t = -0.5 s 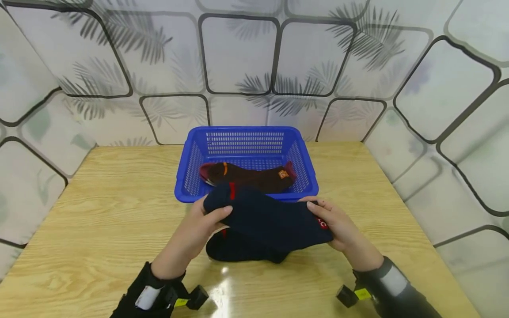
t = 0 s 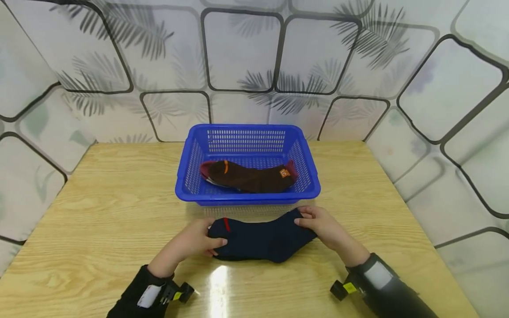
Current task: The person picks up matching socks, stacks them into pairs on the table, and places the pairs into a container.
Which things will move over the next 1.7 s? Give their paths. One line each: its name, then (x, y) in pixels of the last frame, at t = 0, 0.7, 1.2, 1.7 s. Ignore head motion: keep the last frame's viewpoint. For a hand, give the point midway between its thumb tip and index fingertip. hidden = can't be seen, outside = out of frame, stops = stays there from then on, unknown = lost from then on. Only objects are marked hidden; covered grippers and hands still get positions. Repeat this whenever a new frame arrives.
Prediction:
navy sock with red stripe: (261, 238) (258, 240) (258, 242) (253, 170)
navy sock with red stripe: (253, 256) hidden hidden (252, 179)
left hand: (226, 236) (215, 237) (216, 239) (206, 157)
right hand: (295, 214) (297, 222) (296, 228) (301, 170)

